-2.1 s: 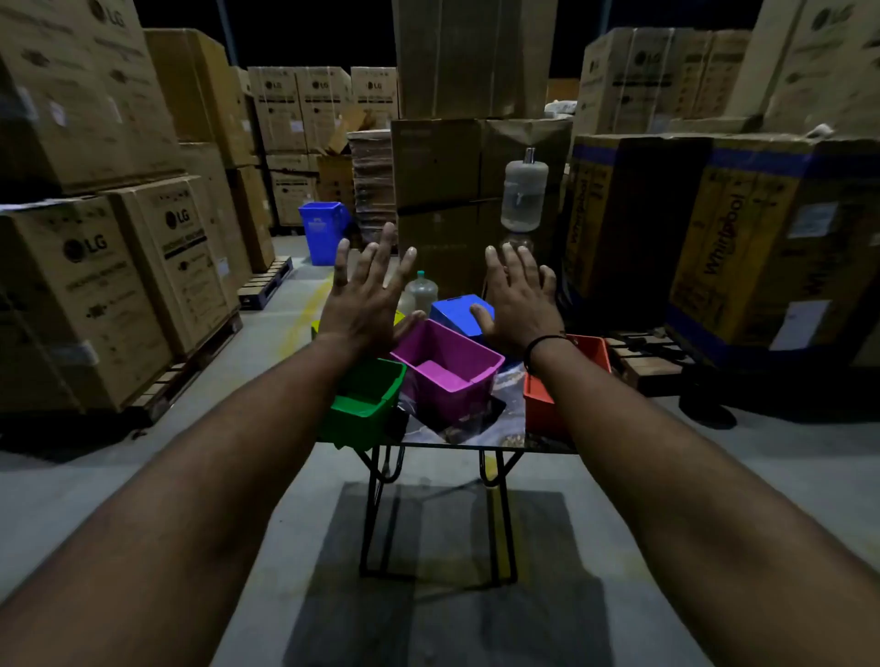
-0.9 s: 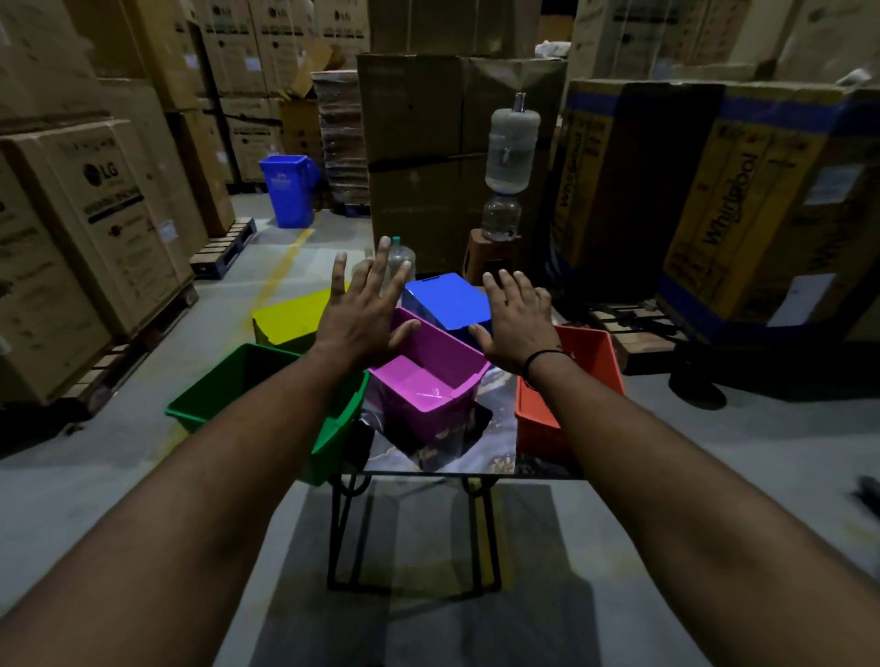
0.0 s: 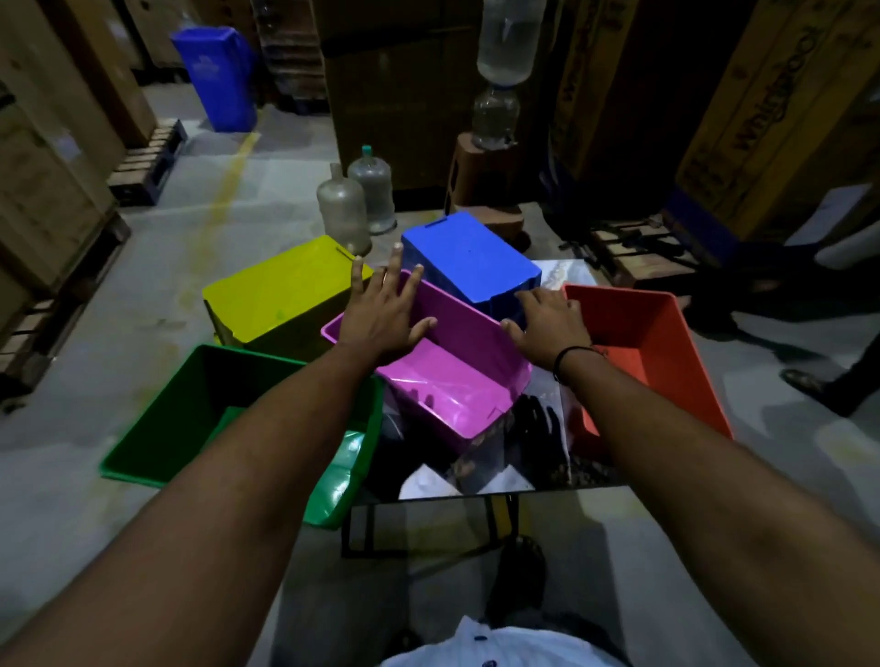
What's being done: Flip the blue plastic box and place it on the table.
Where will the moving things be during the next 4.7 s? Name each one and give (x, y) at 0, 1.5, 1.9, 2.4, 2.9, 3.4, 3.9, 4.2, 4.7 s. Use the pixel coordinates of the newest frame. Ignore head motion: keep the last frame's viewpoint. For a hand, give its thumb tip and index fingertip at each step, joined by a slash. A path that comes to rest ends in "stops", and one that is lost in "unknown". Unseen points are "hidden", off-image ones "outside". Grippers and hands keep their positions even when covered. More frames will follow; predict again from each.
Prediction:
blue plastic box: (470, 268) (487, 241) (509, 222) (520, 214) (503, 238) (504, 208) (523, 245) (524, 258) (527, 262)
left hand: (434, 316)/(412, 266) (486, 216)/(455, 207) (512, 182)/(485, 162) (496, 234)/(514, 172) (458, 212)/(479, 183) (474, 219)/(443, 192) (461, 244)/(453, 226) (460, 260)/(454, 233) (494, 282)/(468, 234)
right hand: (506, 321)/(520, 294) (502, 267)/(509, 235) (521, 193)/(530, 195) (539, 169)/(547, 191) (523, 175)/(523, 164) (576, 181)/(579, 164) (602, 234)/(613, 235) (600, 251)/(601, 247) (566, 264)/(594, 247)

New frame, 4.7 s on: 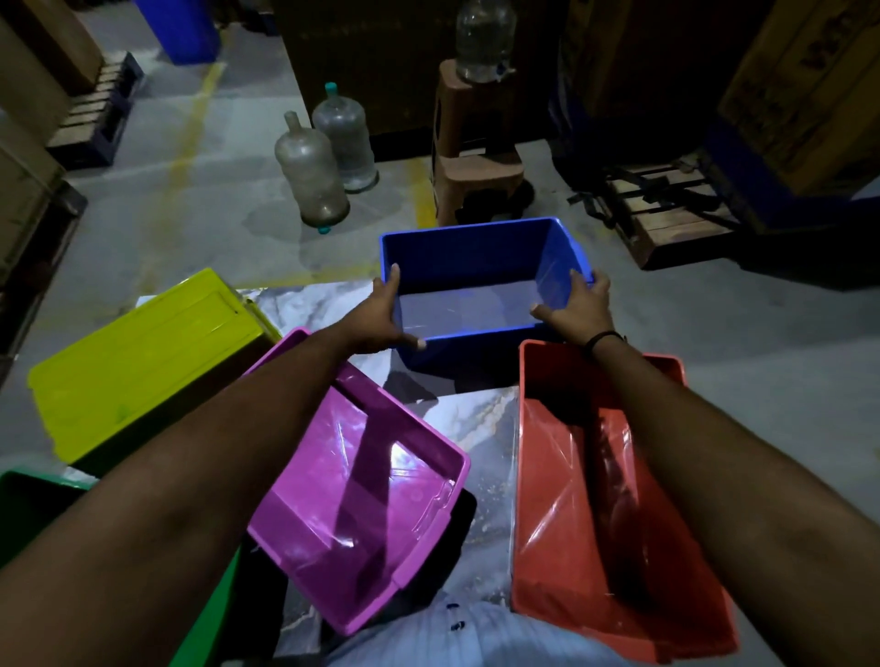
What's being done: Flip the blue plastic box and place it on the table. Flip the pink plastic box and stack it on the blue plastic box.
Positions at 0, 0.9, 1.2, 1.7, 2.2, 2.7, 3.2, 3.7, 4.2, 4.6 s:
blue plastic box: (481, 296) (496, 280) stops
pink plastic box: (351, 481) (351, 481) (351, 481) (351, 481) (351, 481) (329, 484) (346, 441) (348, 420) (357, 399) (380, 369)
left hand: (423, 345)/(392, 267) (418, 321)/(402, 317) (415, 326)/(399, 320) (349, 344)/(338, 324) (257, 396)/(238, 388) (224, 408)/(227, 391) (226, 415)/(222, 408) (228, 400)/(240, 399) (237, 420)/(257, 411) (238, 343)/(226, 358)
right hand: (529, 310)/(575, 275) (585, 308)/(596, 306) (576, 314)/(586, 299) (500, 327)/(501, 312) (397, 386)/(398, 372) (387, 433)/(393, 408) (426, 470)/(480, 440) (436, 417)/(463, 397) (438, 374)/(462, 340) (514, 327)/(548, 294)

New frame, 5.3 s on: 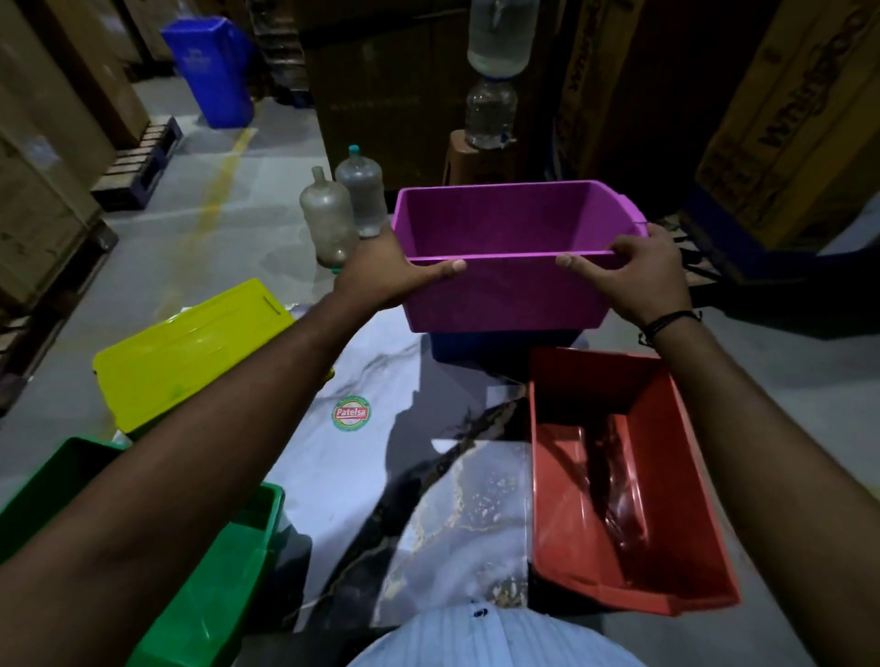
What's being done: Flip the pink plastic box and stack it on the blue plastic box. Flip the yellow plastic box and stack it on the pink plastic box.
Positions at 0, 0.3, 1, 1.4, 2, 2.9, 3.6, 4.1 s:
pink plastic box: (513, 257) (526, 250) (518, 266) (512, 276) stops
left hand: (471, 262)/(432, 231) (487, 247)/(441, 228) (483, 286)/(433, 269) (469, 315)/(431, 292) (463, 319)/(431, 300) (451, 358)/(442, 318) (436, 353)/(427, 313) (299, 378)/(281, 344)
right hand: (562, 259)/(599, 269) (571, 245)/(599, 259) (555, 288)/(578, 300) (553, 317)/(584, 297) (555, 320)/(581, 302) (555, 338)/(548, 307) (527, 325)/(534, 297) (372, 349)/(376, 318)

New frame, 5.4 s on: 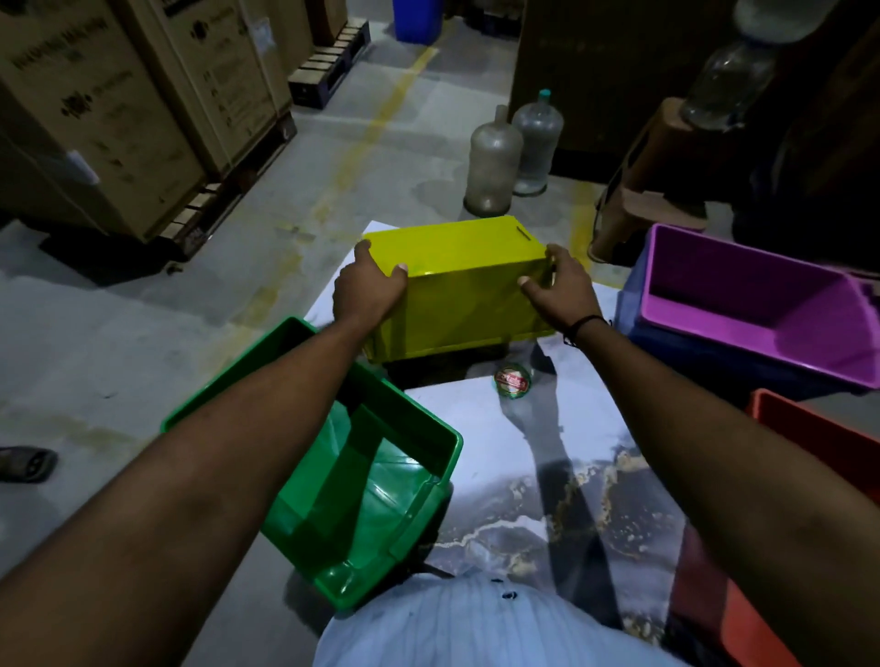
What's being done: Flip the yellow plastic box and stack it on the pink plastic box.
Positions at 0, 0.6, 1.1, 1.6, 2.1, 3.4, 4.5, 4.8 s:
yellow plastic box: (457, 286) (502, 299) (502, 307) (499, 257) (544, 272) (614, 248) (818, 297) (872, 282)
left hand: (403, 263)/(367, 244) (442, 245)/(413, 237) (517, 250)/(487, 214) (546, 278)/(546, 263) (547, 333)/(569, 293) (476, 198)/(502, 180) (696, 251)/(693, 181) (771, 289)/(727, 160)
right hand: (525, 279)/(551, 248) (576, 343)/(578, 269) (598, 322)/(592, 295) (563, 296)/(574, 297) (627, 234)/(642, 214) (845, 224)/(797, 252) outside outside

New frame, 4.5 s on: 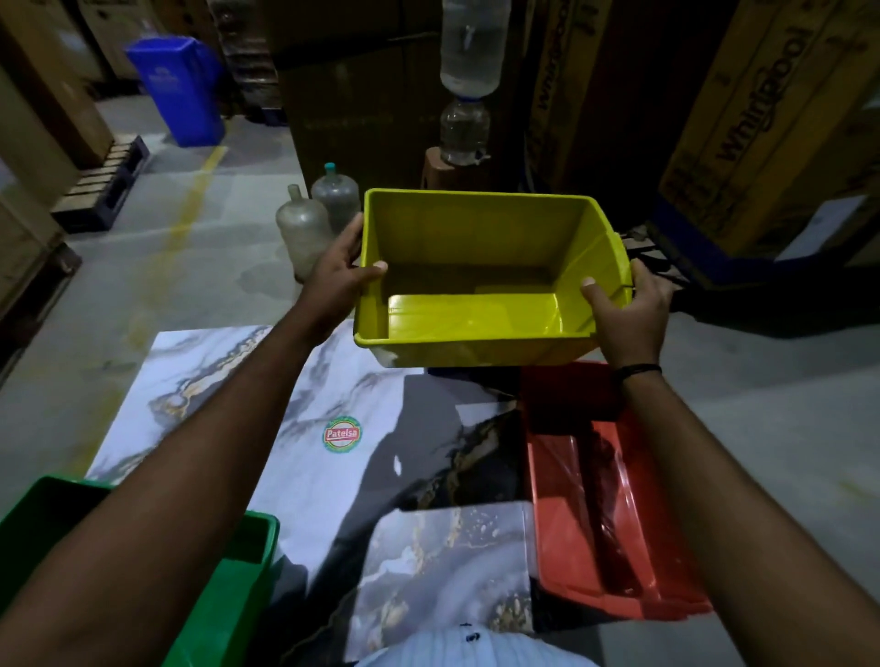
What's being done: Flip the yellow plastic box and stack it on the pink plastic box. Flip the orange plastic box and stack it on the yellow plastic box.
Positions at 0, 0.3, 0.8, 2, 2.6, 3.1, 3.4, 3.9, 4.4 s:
yellow plastic box: (488, 279) (511, 257) (528, 235) (505, 286) stops
orange plastic box: (605, 488) (605, 488) (605, 488) (605, 488) (605, 488) (605, 488) (593, 475) (548, 455) (464, 455)
left hand: (389, 274)/(374, 221) (444, 286)/(386, 200) (483, 268)/(445, 182) (471, 331)/(424, 289) (470, 328)/(421, 286) (523, 365)/(506, 367) (515, 396)/(506, 392) (452, 420)/(433, 357) (369, 400)/(359, 406)
right hand: (587, 279)/(614, 272) (569, 298)/(597, 257) (567, 281)/(602, 277) (547, 325)/(582, 305) (545, 322)/(588, 295) (564, 344)/(575, 332) (561, 379)/(566, 363) (537, 418)/(555, 381) (467, 407)/(462, 359)

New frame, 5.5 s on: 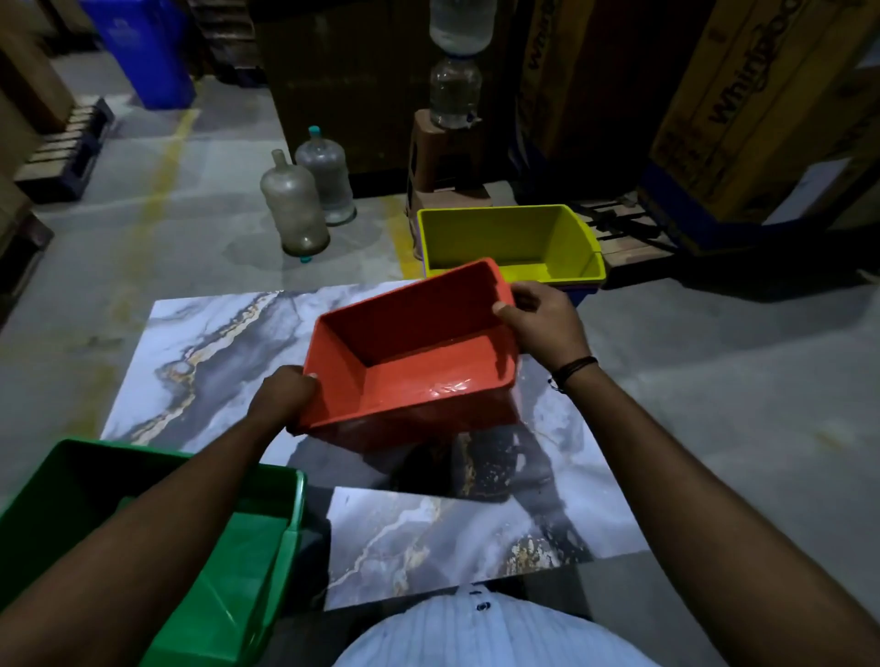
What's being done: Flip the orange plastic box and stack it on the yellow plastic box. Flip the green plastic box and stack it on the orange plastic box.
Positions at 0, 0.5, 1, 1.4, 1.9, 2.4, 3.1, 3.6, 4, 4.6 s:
orange plastic box: (413, 360) (459, 396) (500, 331) (526, 239) (532, 208) (542, 207) (535, 217) (522, 231) (518, 232) (512, 240)
left hand: (312, 377)/(310, 388) (340, 362)/(341, 372) (372, 291)/(367, 311) (455, 246)/(430, 219) (475, 230)/(437, 199) (486, 205)/(453, 190) (482, 245)/(442, 226) (470, 279)/(433, 265) (459, 287)/(430, 269) (346, 340)/(334, 332)
right hand: (498, 310)/(499, 299) (544, 343)/(551, 349) (613, 260)/(609, 261) (607, 247)/(615, 227) (585, 241)/(597, 200) (585, 218)/(598, 192) (571, 255)/(588, 219) (559, 279)/(579, 226) (553, 281)/(585, 240) (383, 341)/(387, 304)

